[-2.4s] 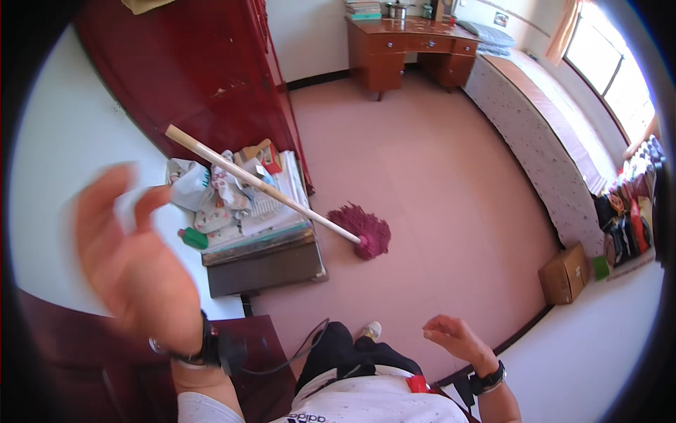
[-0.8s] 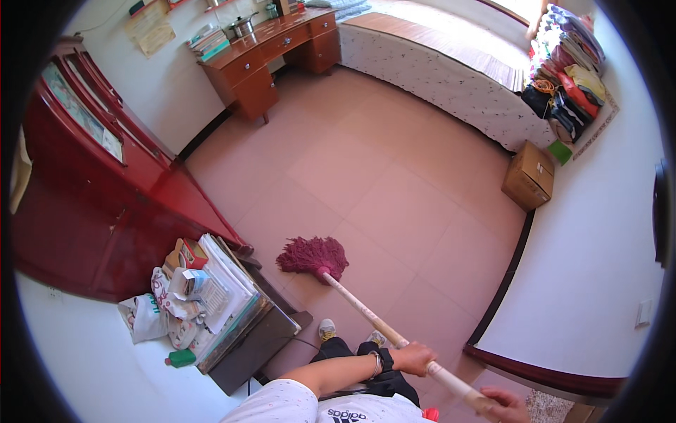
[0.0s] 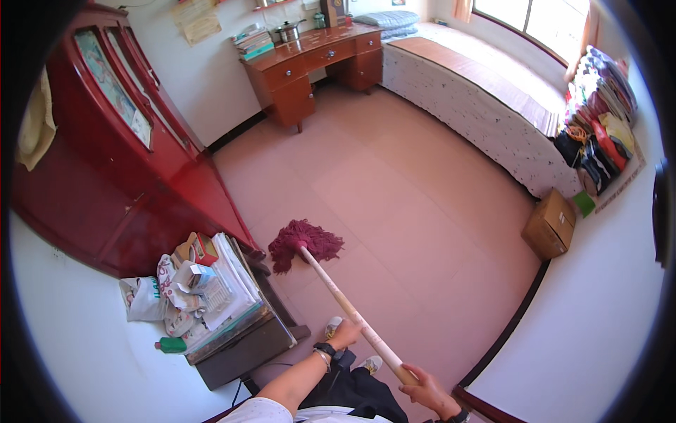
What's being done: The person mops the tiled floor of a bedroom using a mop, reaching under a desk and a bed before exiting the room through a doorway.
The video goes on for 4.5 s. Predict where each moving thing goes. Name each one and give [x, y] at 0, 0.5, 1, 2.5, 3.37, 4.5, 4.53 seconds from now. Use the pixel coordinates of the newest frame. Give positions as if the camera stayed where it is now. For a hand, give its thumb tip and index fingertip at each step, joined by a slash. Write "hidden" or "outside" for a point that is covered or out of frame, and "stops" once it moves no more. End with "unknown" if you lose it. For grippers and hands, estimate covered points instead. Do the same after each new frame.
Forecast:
maroon string mop with wooden handle: [336, 293] [308, 242] [272, 197] [266, 206] [276, 183] [253, 163] [253, 163]
left hand: [365, 327]/[363, 328] [353, 269]/[354, 275] [301, 216]/[301, 220] [287, 197]/[286, 198] [295, 168]/[294, 170] [256, 165]/[256, 167] [256, 165]/[256, 168]
right hand: [402, 387]/[405, 371] [388, 312]/[386, 295] [315, 235]/[319, 226] [357, 217]/[358, 217] [364, 160]/[369, 159] [311, 162]/[311, 159] [311, 162]/[311, 159]

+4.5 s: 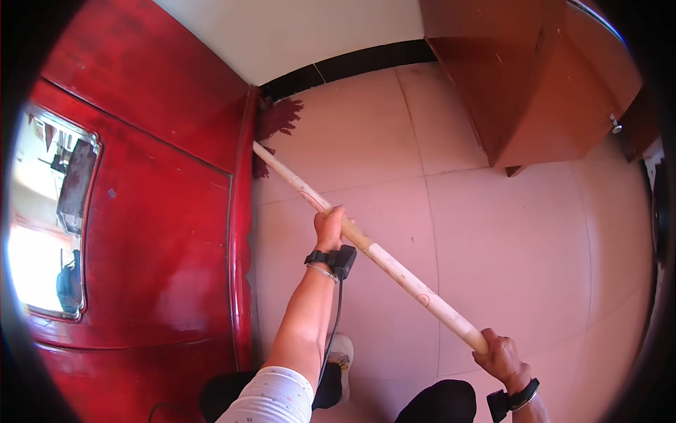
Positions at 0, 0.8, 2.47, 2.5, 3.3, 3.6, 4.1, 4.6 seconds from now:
maroon string mop with wooden handle: [330, 211] [349, 272] [357, 305] [360, 302] [339, 248] [327, 215] [381, 201] [465, 208]
left hand: [341, 206]/[340, 211] [381, 280]/[380, 285] [405, 325]/[405, 330] [405, 322]/[405, 326] [374, 265]/[371, 272] [346, 216]/[343, 222] [408, 212]/[399, 214] [492, 248]/[479, 245]
right hand: [477, 352]/[483, 342] [503, 373]/[505, 371] [523, 398]/[528, 394] [522, 399]/[527, 394] [477, 390]/[486, 382] [465, 378]/[474, 369] [494, 404]/[503, 393] outside

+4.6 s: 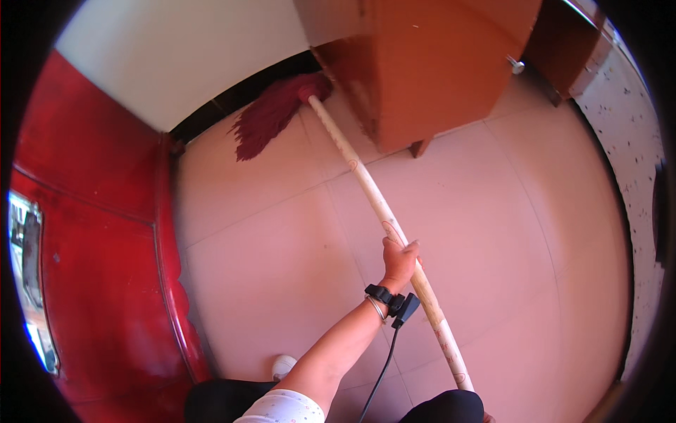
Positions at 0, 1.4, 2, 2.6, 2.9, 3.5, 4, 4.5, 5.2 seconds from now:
maroon string mop with wooden handle: [380, 206] [329, 255] [357, 252] [371, 274] [356, 266] [332, 346] [428, 334] [496, 294] [496, 285]
left hand: [416, 241]/[401, 241] [332, 244]/[326, 246] [380, 286]/[369, 283] [388, 290]/[381, 288] [378, 279]/[370, 279] [317, 318]/[314, 323] [472, 385]/[464, 384] [502, 350]/[494, 345] [470, 335]/[463, 330]
right hand: outside/[472, 415] outside outside outside outside outside/[507, 420] outside outside [463, 416]/[468, 404]

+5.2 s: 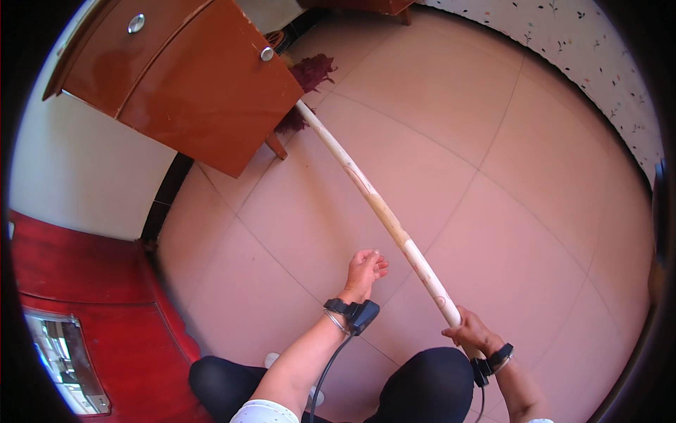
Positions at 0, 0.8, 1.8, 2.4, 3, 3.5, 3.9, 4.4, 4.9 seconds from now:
maroon string mop with wooden handle: [375, 199] [391, 232] [327, 168] [331, 159] [376, 187] [326, 147] [334, 175] [407, 204] [407, 110]
left hand: [378, 251]/[378, 253] [413, 247]/[415, 253] [331, 168]/[325, 171] [341, 166]/[334, 167] [397, 201]/[393, 205] [319, 140]/[317, 146] [324, 163]/[322, 170] [441, 230]/[427, 230] [419, 120]/[416, 126]
right hand: [445, 334]/[447, 319] outside [422, 414]/[432, 394] [385, 420]/[398, 403] outside/[529, 417] [444, 328]/[454, 314] [474, 345]/[477, 331] outside [460, 333]/[482, 296]

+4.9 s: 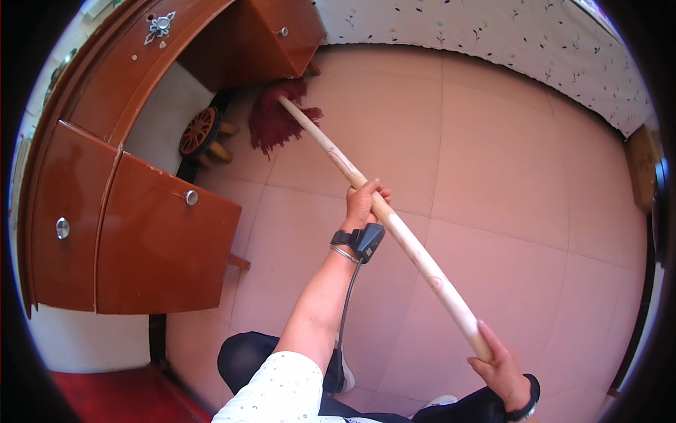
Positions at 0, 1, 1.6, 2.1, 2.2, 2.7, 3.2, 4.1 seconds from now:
maroon string mop with wooden handle: [361, 184] [294, 198] [274, 164] [317, 170] [328, 170] [296, 138] [290, 134] [311, 154]
left hand: [374, 178]/[372, 184] [323, 203]/[317, 207] [297, 173]/[288, 171] [342, 188]/[331, 182] [352, 193]/[341, 186] [316, 148]/[308, 146] [311, 149]/[302, 145] [330, 164]/[315, 154]
right hand: [472, 362]/[481, 328] [414, 352]/[415, 316] [326, 303]/[340, 271] [369, 335]/[385, 302] [368, 340]/[388, 307] [330, 280]/[347, 243] [322, 275]/[336, 255] [380, 384]/[387, 360]

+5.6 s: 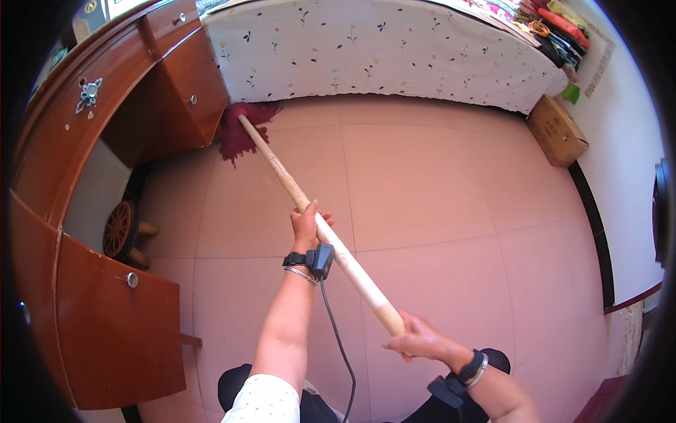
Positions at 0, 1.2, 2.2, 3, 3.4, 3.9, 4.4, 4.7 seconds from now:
maroon string mop with wooden handle: [300, 199] [424, 200] [469, 221] [346, 263] [409, 287] [484, 267] [490, 214] [444, 190]
left hand: [317, 201]/[312, 206] [444, 226]/[426, 218] [488, 243]/[484, 243] [359, 249]/[361, 255] [434, 287]/[433, 292] [503, 308]/[497, 309] [503, 250]/[501, 254] [464, 216]/[461, 221]
right hand: [386, 344]/[388, 327] [464, 362]/[463, 355] outside [567, 349]/[566, 345] [565, 371]/[565, 373] outside [492, 376]/[500, 361] [478, 357]/[481, 338]

